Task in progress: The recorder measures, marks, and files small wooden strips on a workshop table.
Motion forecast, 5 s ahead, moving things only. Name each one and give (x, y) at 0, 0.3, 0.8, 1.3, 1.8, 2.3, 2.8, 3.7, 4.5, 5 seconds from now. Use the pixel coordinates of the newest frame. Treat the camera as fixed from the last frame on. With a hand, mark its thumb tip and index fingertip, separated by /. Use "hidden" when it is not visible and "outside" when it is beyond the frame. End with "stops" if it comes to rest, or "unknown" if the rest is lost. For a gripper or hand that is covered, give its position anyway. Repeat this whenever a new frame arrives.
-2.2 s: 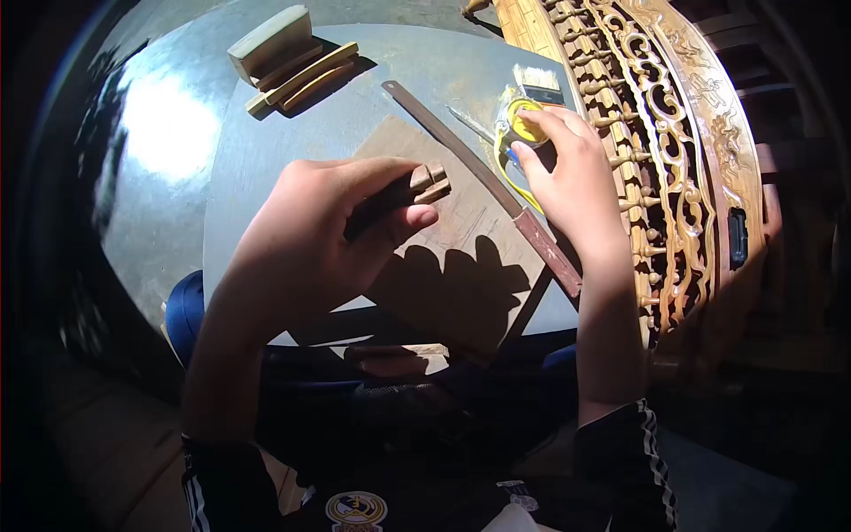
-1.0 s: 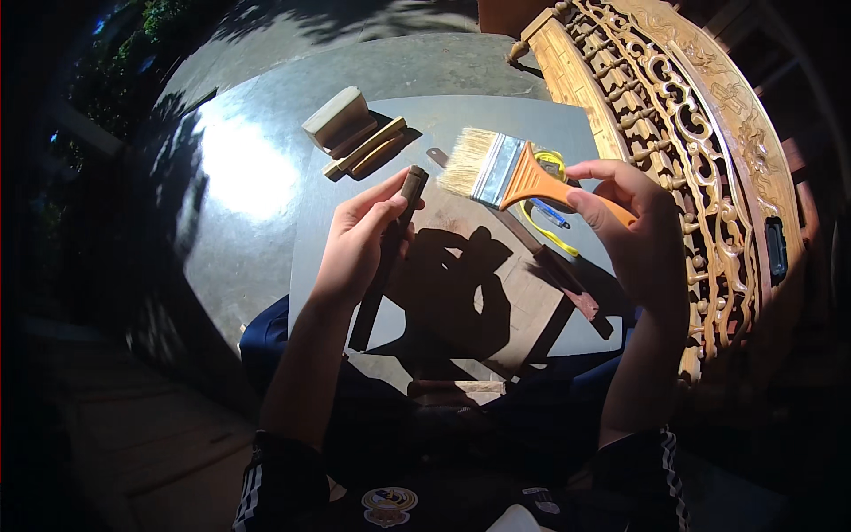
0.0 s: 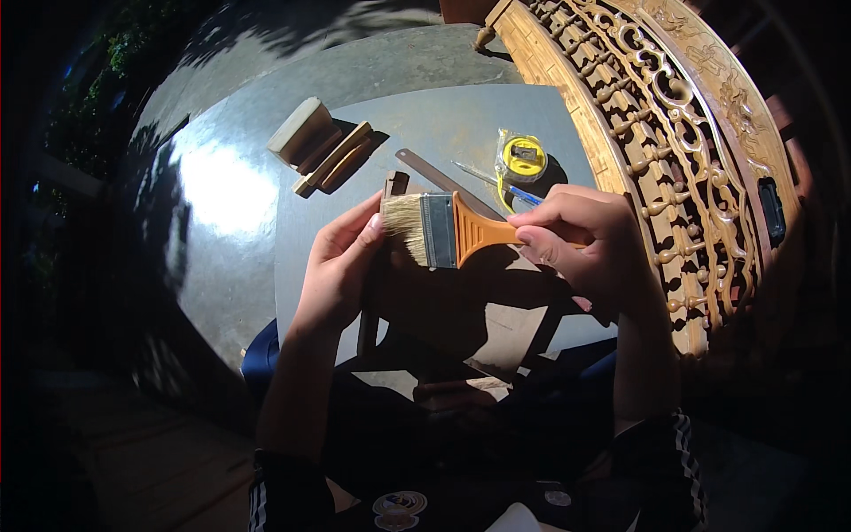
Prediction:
bundle of thin dark wooden strips: (376, 269) (381, 259) (380, 252) (390, 206) (402, 202) (401, 193) (404, 189) (318, 163) (381, 261) (381, 261)
orange-handled paintbrush: (472, 230) (474, 222) (471, 168) stops
flat metal file with reddish handle: (459, 190) (459, 190) (486, 217) (468, 199) (437, 226) (444, 211) (442, 205) (497, 237) (193, 354) (193, 354)
yellow and clear tape measure: (523, 158) (523, 158) (523, 158) (523, 158) (523, 158) (523, 158) (523, 158) (523, 158) (567, 242) (525, 268)
left hand: (382, 215)/(399, 186) (362, 205)/(398, 187) (337, 200)/(368, 183) (324, 194)/(314, 160) (341, 210)/(327, 159) (328, 203)/(325, 174) (328, 204)/(316, 176) (229, 200)/(230, 187) (442, 257)/(430, 232) (456, 283)/(470, 259)
right hand: (524, 236)/(520, 223) (525, 237)/(520, 223) (514, 248)/(514, 215) (530, 235)/(518, 209) (517, 242)/(493, 214) (505, 233)/(485, 201) (510, 224)/(497, 193) (522, 241)/(515, 209) (560, 288)/(571, 195) (522, 278)/(525, 192)

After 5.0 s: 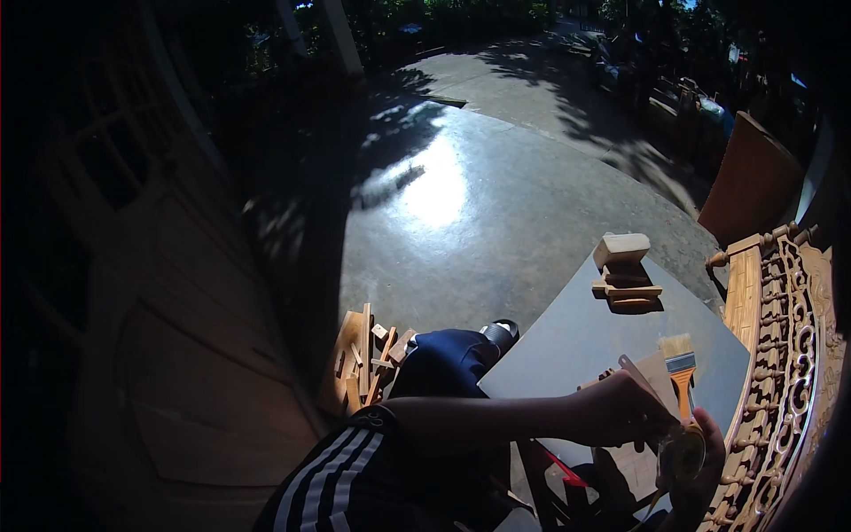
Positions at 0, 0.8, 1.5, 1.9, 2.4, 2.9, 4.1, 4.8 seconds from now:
yellow and clear tape measure: (682, 454) (675, 473) (673, 443) (670, 444) (665, 449) (671, 435) (666, 459) (657, 466)
left hand: (655, 436)/(670, 429) (634, 479)/(680, 437) (651, 428)/(667, 416) (638, 428)/(659, 414) (633, 446)/(649, 428) (637, 419)/(652, 405) (642, 455)/(656, 433) (637, 465)/(659, 435)
right hand: (666, 459)/(699, 411) (675, 465)/(692, 435) (650, 467)/(693, 417) (670, 454)/(685, 410) (631, 466)/(671, 422) (631, 455)/(689, 405) (637, 465)/(671, 440) (632, 462)/(657, 459)

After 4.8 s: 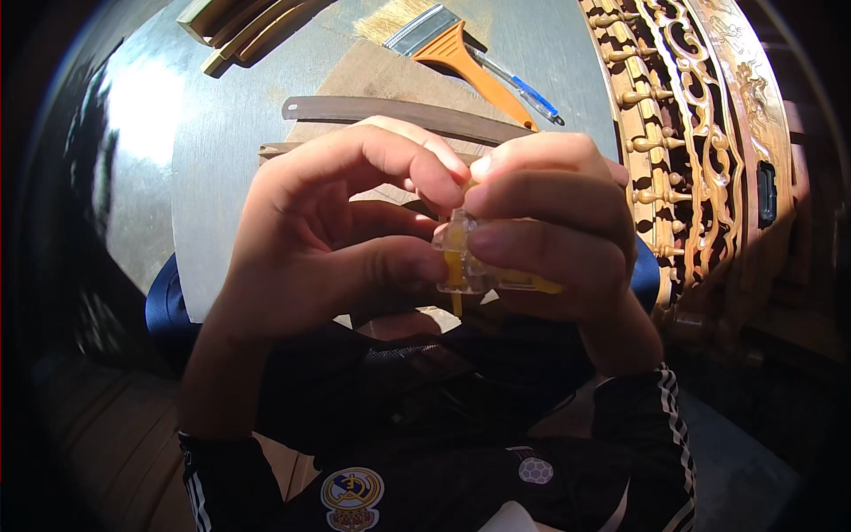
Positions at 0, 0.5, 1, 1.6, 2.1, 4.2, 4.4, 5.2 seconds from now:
yellow and clear tape measure: (492, 255) (499, 209) (511, 201) (506, 204) (507, 209) (623, 79) (644, 82) (639, 105)
left hand: (440, 284)/(448, 184) (428, 243)/(424, 139) (404, 234)/(389, 204) (396, 241)/(375, 205) (403, 245)/(382, 208) (435, 242)/(422, 233) (456, 199)/(462, 209) (538, 300)/(522, 281)
right hand: (440, 259)/(475, 250) (438, 247)/(479, 149) (642, 218)/(480, 130) (626, 210)/(448, 146) (634, 233)/(448, 163) (647, 86)/(619, 70) (665, 90)/(640, 73) (672, 76)/(651, 63)

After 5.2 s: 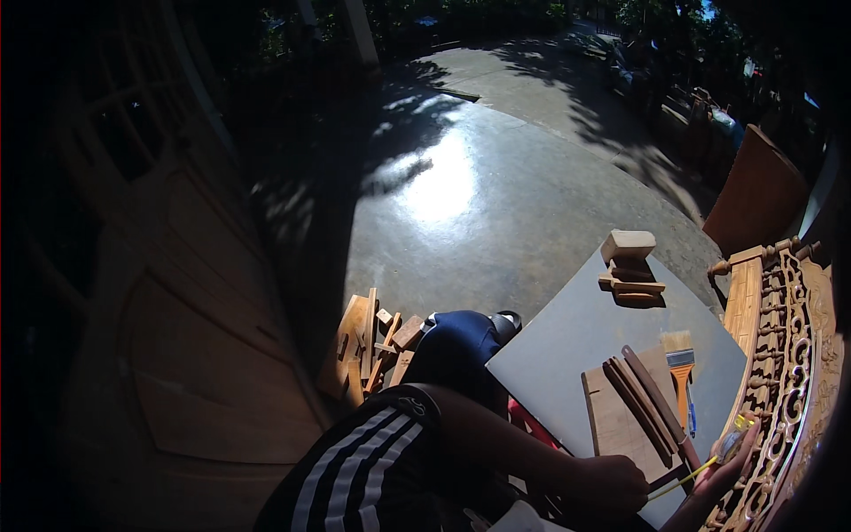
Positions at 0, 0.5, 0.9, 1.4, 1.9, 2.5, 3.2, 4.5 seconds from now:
yellow and clear tape measure: (733, 440) (753, 423) (691, 430) (676, 421) (671, 411) (674, 408) (657, 416) (657, 417)
left hand: (618, 518)/(618, 505) (642, 483)/(637, 470) (657, 437)/(678, 416) (636, 433)/(652, 419) (627, 421)/(641, 407) (633, 413)/(642, 396) (623, 406)/(627, 393) (637, 395)/(646, 384)
right hand: (758, 429)/(757, 420) (776, 419)/(774, 408) (683, 424)/(700, 393) (679, 411)/(680, 396) (674, 410)/(683, 387) (670, 411)/(683, 384) (648, 421)/(666, 389) (643, 423)/(670, 400)

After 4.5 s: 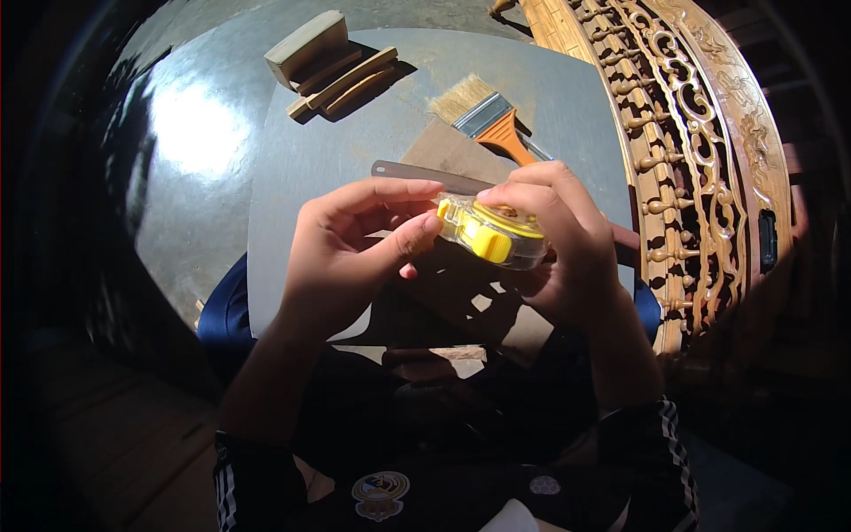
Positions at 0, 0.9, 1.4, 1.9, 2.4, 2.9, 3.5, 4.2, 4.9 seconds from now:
flat metal file with reddish handle: (468, 185) (468, 185) (468, 185) (468, 185) (468, 185) (522, 209) (511, 197) (460, 166) (433, 177)
yellow and clear tape measure: (495, 230) (495, 243) (490, 258) (536, 186) (518, 82) stops
left hand: (430, 227)/(437, 197) (463, 249)/(470, 203) (456, 265)/(472, 226) (405, 241)/(403, 195) (422, 235)/(423, 208) (419, 224)/(426, 202) (414, 210)/(420, 190) (391, 180)/(392, 163) (378, 189)/(380, 167)
right hand: (478, 250)/(492, 200) (485, 256)/(505, 211) (473, 255)/(485, 227) (513, 214)/(529, 150) (567, 119)/(571, 92) (554, 219)/(560, 203) (550, 223)/(555, 211) (473, 235)/(479, 211) (501, 189)/(493, 145)

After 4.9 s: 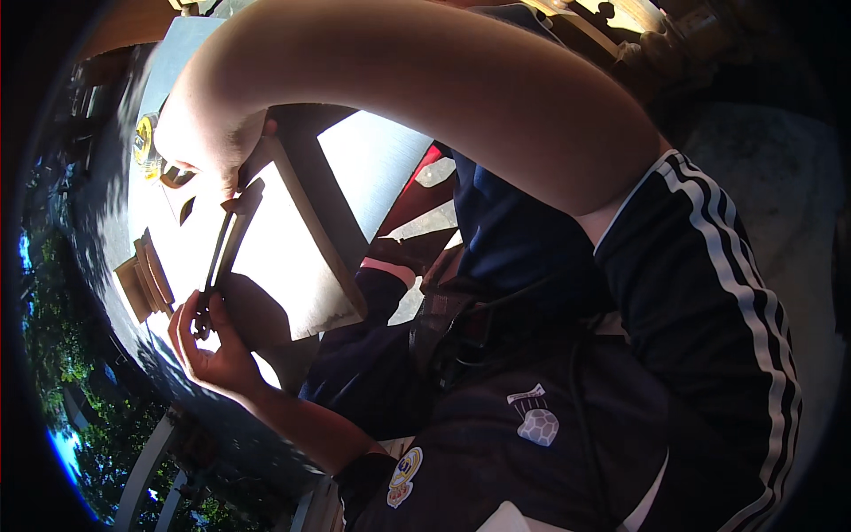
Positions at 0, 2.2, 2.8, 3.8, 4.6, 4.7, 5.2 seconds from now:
flat metal file with reddish handle: (221, 237) (190, 285) (193, 257) (181, 301) (213, 315) hidden hidden
wide light wooden plank: (365, 410) (365, 410) (370, 419) (374, 373) (269, 270) (274, 258) (283, 258)
left hand: (211, 298)/(195, 293) (216, 260)/(190, 275) (341, 390)/(337, 403) (417, 373)/(416, 379) (318, 286)/(316, 289) (330, 275)/(325, 275) (331, 299)/(327, 299)
right hand: (226, 198)/(205, 169) (246, 156)/(215, 137) (227, 181)/(193, 145) (223, 275)/(187, 189) (288, 265)/(269, 135) (313, 222)/(296, 80) (344, 190)/(344, 80)

